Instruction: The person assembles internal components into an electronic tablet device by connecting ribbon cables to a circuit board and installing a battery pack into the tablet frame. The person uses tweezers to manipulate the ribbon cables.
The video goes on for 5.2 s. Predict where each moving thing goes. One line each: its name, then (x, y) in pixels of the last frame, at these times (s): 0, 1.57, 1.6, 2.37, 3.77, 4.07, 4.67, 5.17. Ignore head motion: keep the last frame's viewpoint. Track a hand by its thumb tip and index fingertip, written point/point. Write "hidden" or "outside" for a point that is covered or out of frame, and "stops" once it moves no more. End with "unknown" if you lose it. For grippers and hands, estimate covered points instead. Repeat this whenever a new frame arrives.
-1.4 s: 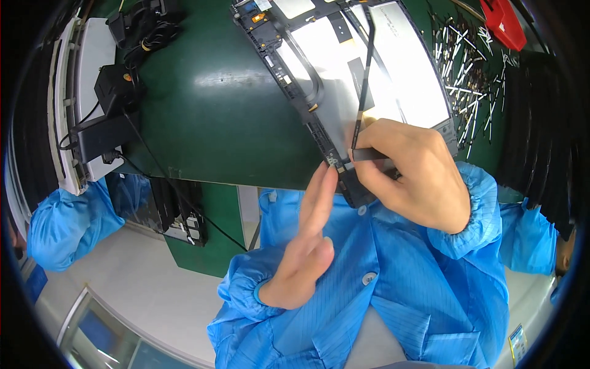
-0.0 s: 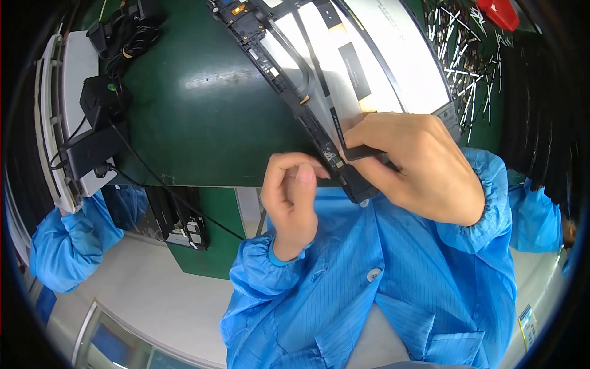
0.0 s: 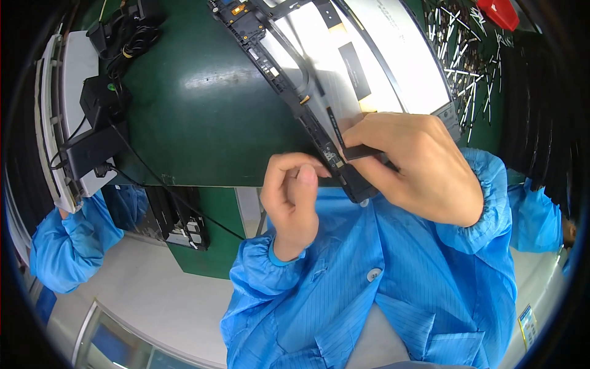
thin black ribbon cable: (318, 81) (341, 179) (343, 177) (330, 164) (318, 133) (333, 125) (340, 99) (339, 97)
black flat tweezer tool: (367, 152) (389, 190) (396, 194) hidden hidden hidden hidden hidden
left hand: (320, 168)/(315, 163) (339, 203)/(333, 184) (337, 199)/(331, 181) (318, 191)/(268, 166) (326, 126)/(323, 117) (327, 120)/(327, 108) (329, 86)/(326, 77) (331, 89)/(331, 78)
right hand: (367, 159)/(359, 142) (356, 180)/(350, 161) (355, 187)/(351, 167) unknown

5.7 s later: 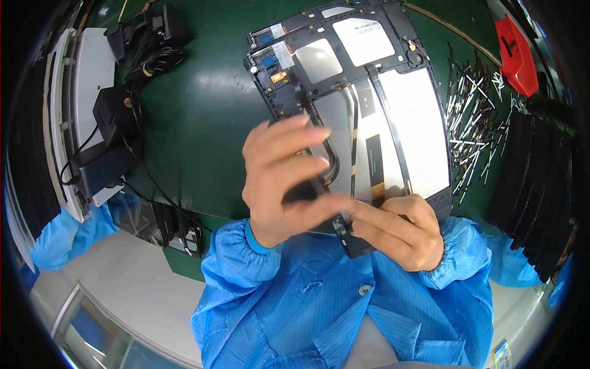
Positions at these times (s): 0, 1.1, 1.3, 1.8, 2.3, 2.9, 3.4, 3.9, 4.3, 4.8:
open tablet frame with silver plate: (361, 129) (361, 129) (363, 128) (444, 55) outside hidden hidden hidden hidden hidden
thin black ribbon cable: hidden hidden hidden hidden hidden hidden (479, 158) (376, 201) (367, 231) (325, 227)
black flat tweezer tool: hidden hidden hidden hidden hidden (483, 145) (473, 168) (455, 202) (429, 239) (399, 258)
left hand: (355, 198)/(326, 164) (356, 175)/(288, 95) (333, 218)/(292, 156) (386, 223)/(312, 108) (278, 161)/(264, 142) (268, 157)/(261, 138) (376, 208)/(380, 184) (404, 237)/(412, 223) (381, 272)/(390, 258) (353, 270)/(367, 256)
right hand: (370, 233)/(367, 223) (367, 257)/(386, 197) (441, 157)/(454, 127) (523, 118)/(503, 77) outside (473, 140)/(476, 132) (484, 167)/(488, 162) (429, 220)/(423, 211) (393, 271)/(381, 262) (369, 294)/(364, 289)

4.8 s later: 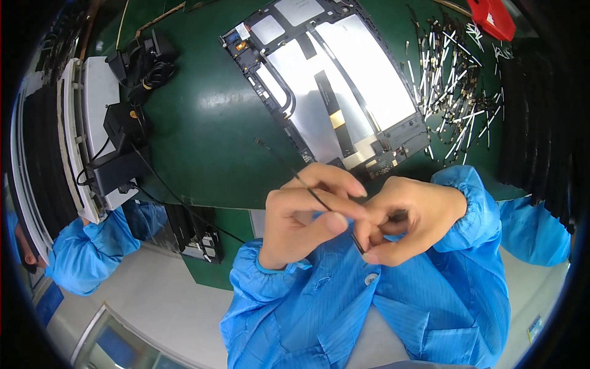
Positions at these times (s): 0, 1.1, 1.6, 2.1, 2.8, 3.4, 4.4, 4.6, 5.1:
thin black ribbon cable: (312, 192) (329, 99) (327, 102) (312, 99) (318, 97) (321, 94) (318, 96) (320, 96) (303, 98)
black flat tweezer tool: (398, 218) (341, 156) stops
left hand: (346, 233)/(358, 215) (298, 191)/(315, 185) (308, 167)/(286, 140) stops
right hand: (371, 262)/(365, 256) (339, 162)/(336, 152) (340, 160)/(336, 146) (337, 158)/(334, 147) (338, 161)/(339, 154) (337, 157)/(336, 147) (336, 160)/(335, 149) stops

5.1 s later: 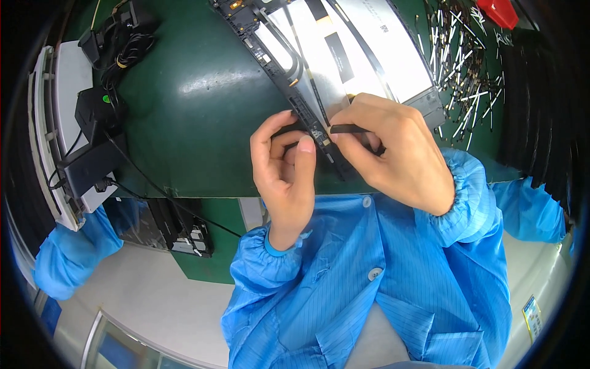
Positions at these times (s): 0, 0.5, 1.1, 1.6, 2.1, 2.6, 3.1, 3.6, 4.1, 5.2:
thin black ribbon cable: (307, 66) (308, 67) (319, 68) (319, 68) (303, 73) (304, 74) (309, 211) (327, 163) (321, 150) (327, 106)
black flat tweezer tool: (352, 129) (353, 129) (358, 131) (358, 129) (354, 132) (354, 132) (364, 149) (382, 173) hidden hidden
left hand: (311, 140)/(285, 111) (309, 139)/(283, 110) (308, 142)/(288, 112) (309, 143)/(289, 113) (309, 143)/(287, 113) (321, 137)/(308, 127) (303, 150)/(294, 130) (326, 181)/(322, 165) (309, 173)/(313, 158) (319, 102)/(310, 91)
right hand: (348, 138)/(346, 129) (345, 137)/(342, 127) (349, 139)/(348, 130) (350, 138)/(347, 129) (351, 139)/(345, 130) (351, 140)/(346, 130) (330, 156)/(326, 142) (342, 160)/(338, 143) (424, 147)/(416, 130) (367, 148)/(354, 129)

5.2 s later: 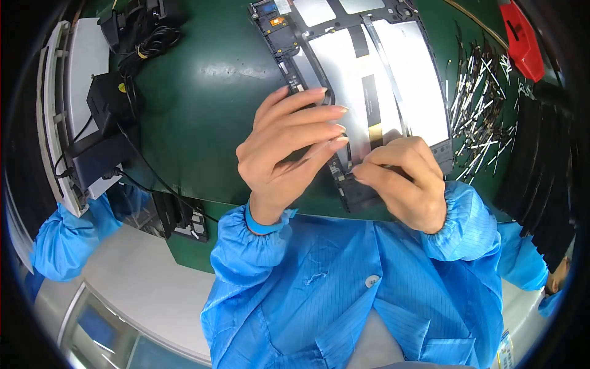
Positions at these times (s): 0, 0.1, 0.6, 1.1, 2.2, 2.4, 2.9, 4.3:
thin black ribbon cable: (347, 140) (345, 140) (347, 142) (348, 144) (351, 127) (350, 128) (352, 121) (344, 150)
left hand: (339, 135)/(335, 127) (339, 135)/(333, 127) (341, 140)/(335, 130) (343, 141)/(339, 135) (345, 118)/(349, 110) (344, 118)/(349, 110) (347, 113)/(348, 107) (339, 149)/(337, 142)
right hand: (375, 184)/(367, 166) (375, 184)/(366, 164) (375, 189)/(365, 166) (374, 186)/(363, 165) (372, 189)/(359, 171) (372, 186)/(359, 170) (370, 188)/(363, 173) (354, 193)/(360, 157)

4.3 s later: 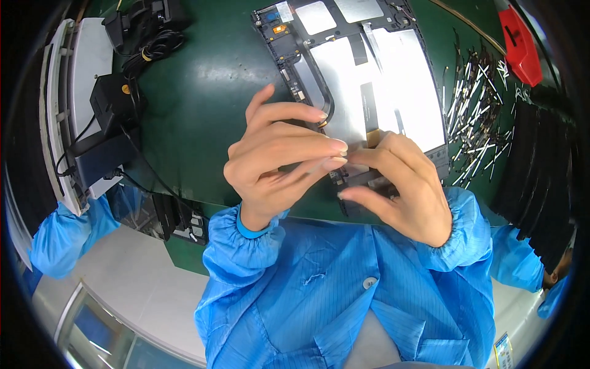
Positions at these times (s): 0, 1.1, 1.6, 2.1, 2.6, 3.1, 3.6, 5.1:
thin black ribbon cable: (345, 155) (339, 108) (336, 105) (313, 108) (326, 104) (332, 109) (332, 109) (332, 143)
black flat tweezer tool: (387, 189) (361, 168) (361, 167) (362, 165) (360, 167) (384, 166) (405, 180) (404, 176)
left hand: (339, 154)/(339, 147) (310, 220)/(337, 190) (328, 201)/(332, 195) (323, 187)/(321, 175) (332, 170)/(319, 158) (326, 168)/(296, 121) (329, 145)/(314, 94) (335, 144)/(328, 133)
right hand: (353, 197)/(360, 162) (367, 173)/(360, 160) (364, 173)/(358, 158) (363, 172)/(360, 158) (362, 173)/(359, 160) (372, 173)/(367, 160) (383, 181)/(375, 163) (379, 193)/(372, 170)

